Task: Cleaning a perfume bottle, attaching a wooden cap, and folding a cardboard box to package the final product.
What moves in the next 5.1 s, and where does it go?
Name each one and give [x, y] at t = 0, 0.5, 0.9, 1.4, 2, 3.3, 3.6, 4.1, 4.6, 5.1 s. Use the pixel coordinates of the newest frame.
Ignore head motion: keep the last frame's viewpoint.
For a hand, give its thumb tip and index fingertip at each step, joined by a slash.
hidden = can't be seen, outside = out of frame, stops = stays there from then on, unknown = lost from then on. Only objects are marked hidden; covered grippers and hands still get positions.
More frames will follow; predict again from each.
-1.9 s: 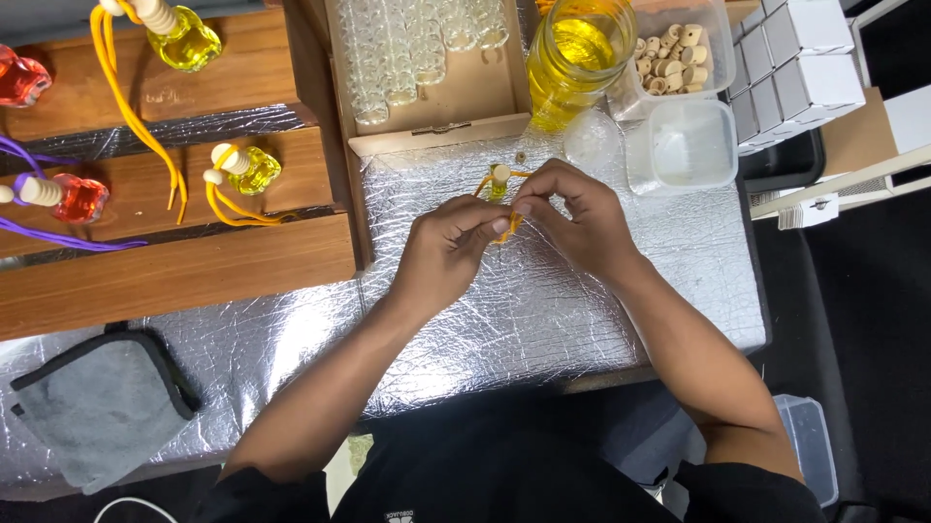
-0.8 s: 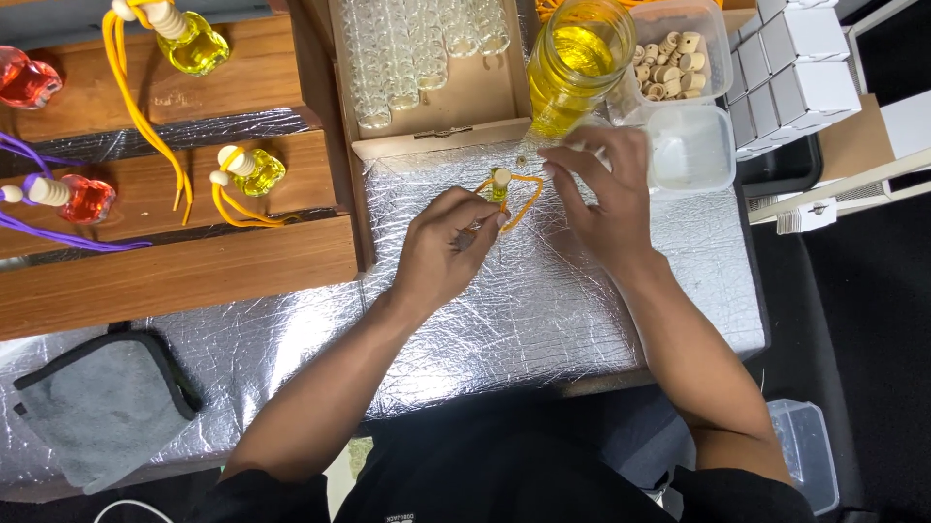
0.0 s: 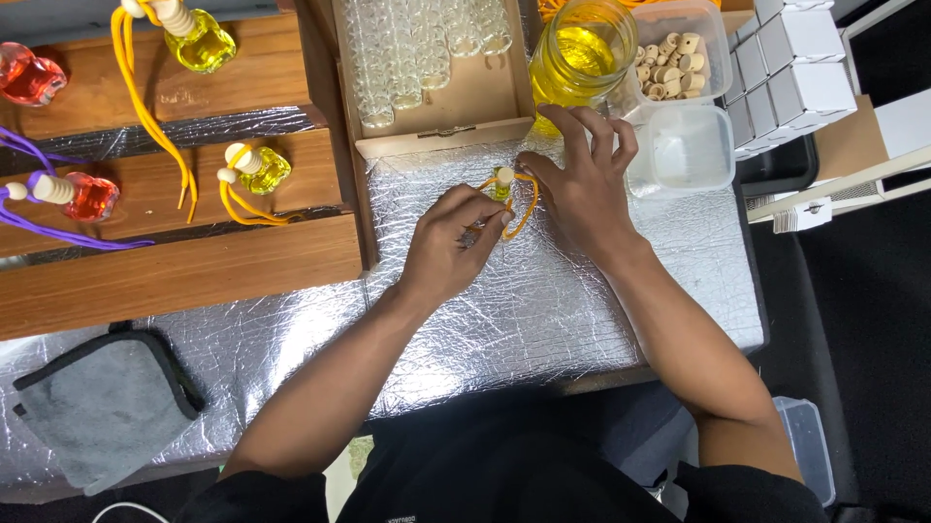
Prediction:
orange cord: [527, 212] [529, 212] [524, 208] [507, 227] [504, 231] [520, 209] [524, 202] [530, 222] [522, 250] [511, 276]
small round wooden bead: [543, 157] [562, 156] [549, 177] [513, 202] [505, 208] hidden hidden hidden hidden hidden
left hand: [505, 216]/[510, 218] [508, 217]/[512, 220] [511, 225]/[518, 232] [504, 219]/[507, 227] [503, 216]/[505, 223] [515, 215]/[520, 204] [517, 220]/[522, 206] [520, 230]/[528, 215] [512, 230]/[527, 221] [500, 224]/[521, 223]
right hand: [523, 161]/[527, 163] [566, 157]/[565, 145] [553, 180]/[550, 166] [519, 207]/[517, 190] [507, 210]/[504, 196] [527, 190]/[524, 191] [540, 179]/[536, 183] [553, 210]/[549, 216] [530, 282]/[522, 289] [510, 352]/[501, 353]

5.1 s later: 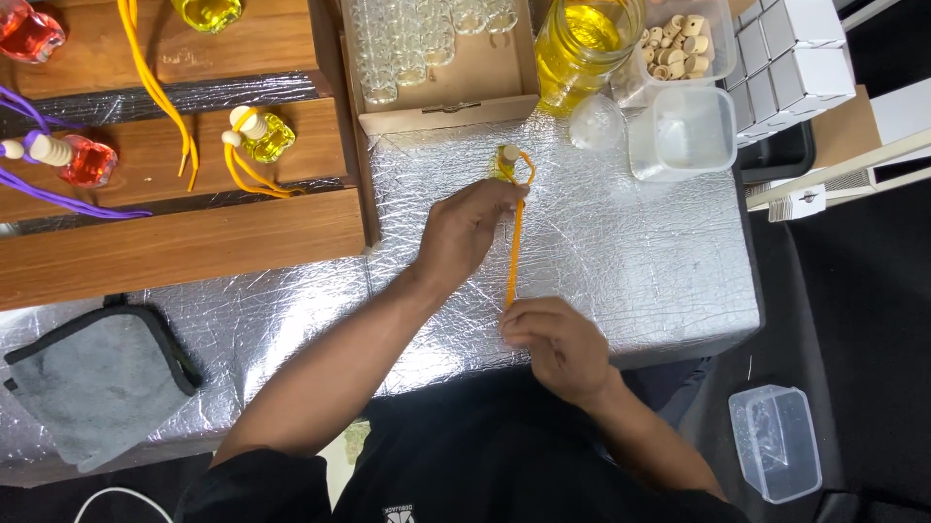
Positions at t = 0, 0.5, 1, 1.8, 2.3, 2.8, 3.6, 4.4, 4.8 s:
small yellow perfume bottle with wooden cap: [505, 163] [503, 157] [503, 164] [492, 171] [481, 170] [481, 173] [488, 174] [498, 164] [508, 161]
orange cord: [515, 250] [522, 235] [521, 251] [526, 222] [527, 219] [526, 221] [547, 247] [521, 227] [522, 226]
small round wooden bead: hidden hidden [518, 199] [518, 177] [521, 175] [509, 174] [506, 181] [495, 170] [500, 167]
left hand: [505, 199]/[526, 198] [504, 185]/[518, 177] [504, 197]/[518, 182] [499, 181]/[501, 143] [496, 173]/[493, 151] [491, 179]/[494, 156] [494, 177]/[504, 156] [482, 162]/[490, 137] [501, 172]/[500, 176]
right hand: [513, 326]/[504, 326] [528, 320]/[521, 305] [523, 214]/[524, 221] [528, 194]/[517, 196] [527, 175]/[519, 186] [517, 176]/[511, 181] [515, 186]/[507, 192] [504, 187]/[495, 181] [512, 184]/[506, 179]

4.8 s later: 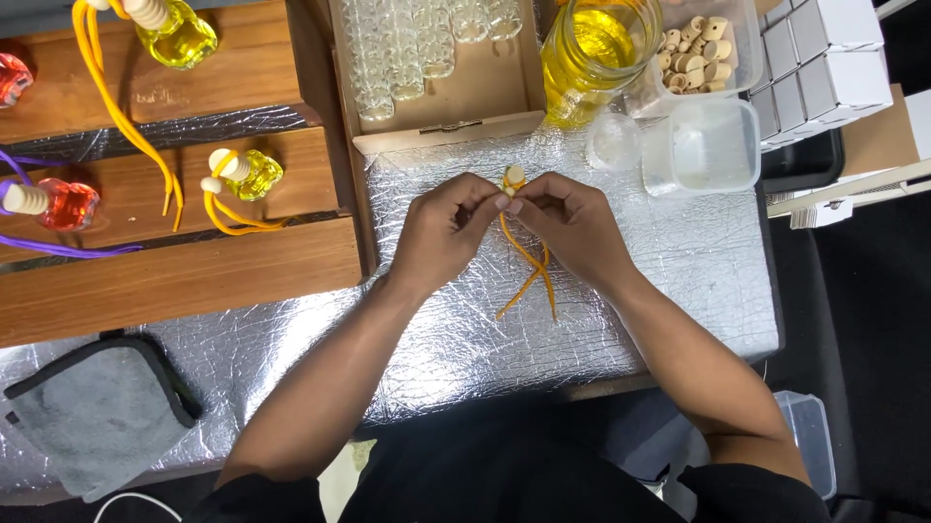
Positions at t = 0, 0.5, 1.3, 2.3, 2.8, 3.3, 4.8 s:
orange cord: [527, 254] [521, 251] [512, 255] [493, 260] [447, 165] [387, 209] [429, 180]
left hand: [504, 199]/[503, 204] [500, 196]/[500, 201] [486, 190]/[488, 203] [495, 204]/[495, 182] [409, 182]/[429, 144] [484, 189]/[485, 185] [480, 213]/[494, 192]
right hand: [517, 208]/[510, 202] [522, 202]/[518, 203] [521, 200]/[519, 201] [517, 194]/[510, 172] [529, 182]/[525, 166] [513, 201]/[503, 182] [521, 184]/[520, 158]

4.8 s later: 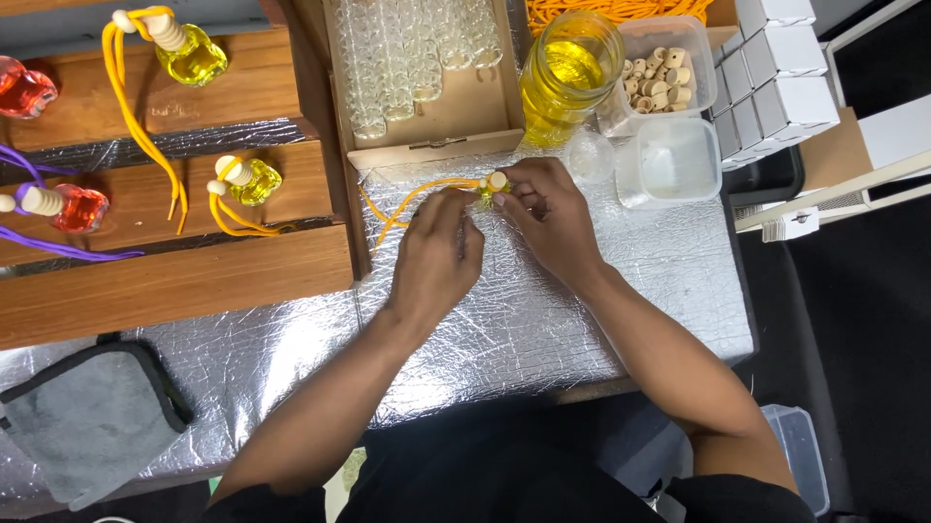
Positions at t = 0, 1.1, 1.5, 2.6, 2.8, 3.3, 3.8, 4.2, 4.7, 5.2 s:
small yellow perfume bottle with wooden cap: [492, 189] [486, 177] [483, 174] [473, 164] stops
orange cord: [416, 190] [412, 161] [408, 162] [408, 162] [423, 162] [411, 171] [412, 179] stops
left hand: [463, 221]/[476, 202] [448, 209]/[441, 183] [471, 219]/[469, 186] [466, 219]/[463, 181] [438, 199]/[443, 185] [433, 221]/[414, 192] [474, 223]/[461, 177] [475, 225]/[463, 177] [528, 238]/[536, 233] [717, 258]/[739, 264]
right hand: [502, 195]/[500, 172] [505, 190]/[504, 172] [511, 202]/[502, 175] [502, 210]/[490, 165] [504, 205]/[497, 166] [505, 204]/[492, 182] [505, 202]/[495, 165] [504, 205]/[492, 170] [613, 210]/[581, 218] outside

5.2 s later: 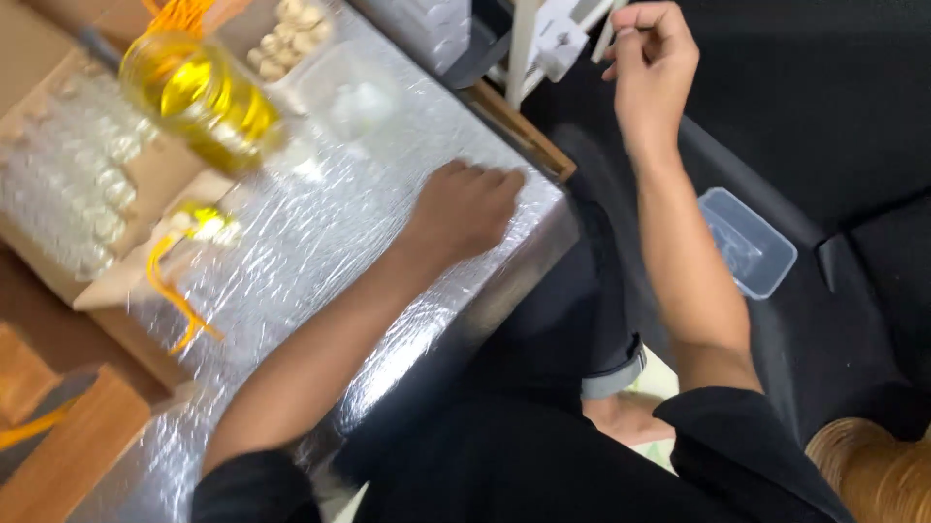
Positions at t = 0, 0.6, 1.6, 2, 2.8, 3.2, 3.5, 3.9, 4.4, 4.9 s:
brown and white cardboard box blank: hidden [581, 57] [631, 61] [664, 85] [661, 76] [701, 86] [730, 79] [505, 200] [313, 313] [313, 308]
left hand: [489, 197]/[509, 192] [599, 97]/[596, 77] [612, 128]/[613, 129] [608, 116]/[649, 65] [599, 109]/[607, 75] [642, 94]/[648, 64] [646, 72]/[663, 55] [425, 176]/[443, 170] [233, 323]/[257, 302] [241, 321]/[246, 310]
right hand: [630, 37]/[617, 28] [586, 68]/[598, 70] [639, 52]/[649, 48] [674, 79]/[677, 78] [633, 108]/[624, 117] [621, 71]/[604, 66] [645, 76]/[625, 73] [623, 97]/[593, 103] [353, 265]/[344, 253] [350, 262]/[344, 249]

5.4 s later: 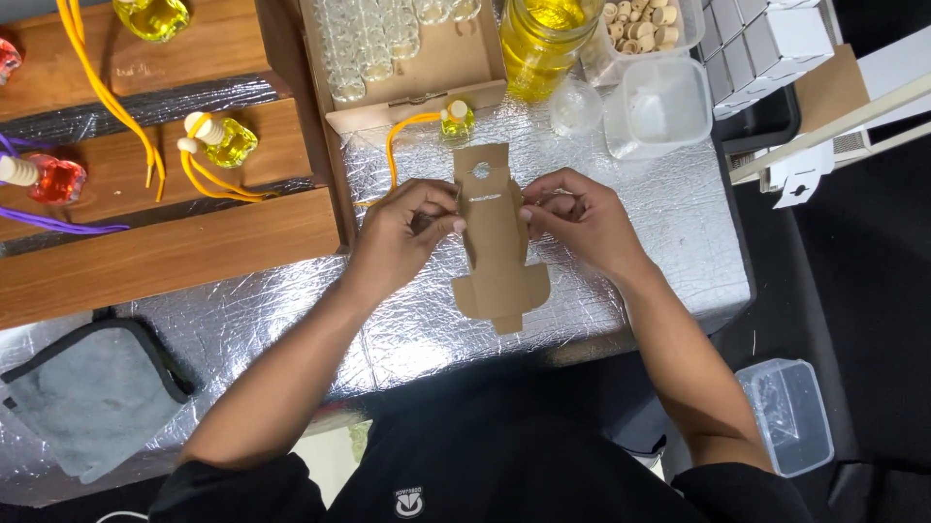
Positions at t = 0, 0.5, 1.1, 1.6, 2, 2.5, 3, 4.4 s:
left hand: [461, 219]/[455, 207] [463, 253]/[466, 201] [469, 252]/[468, 182] [468, 248]/[470, 191] [468, 251]/[468, 192] [468, 253]/[468, 202] [468, 250]/[451, 191] [475, 250]/[480, 210]
right hand: [523, 214]/[521, 192] [526, 249]/[513, 206] [522, 255]/[515, 203] [519, 252]/[522, 192] [521, 251]/[518, 183] [523, 247]/[512, 187] [524, 247]/[532, 170] [516, 251]/[501, 211]

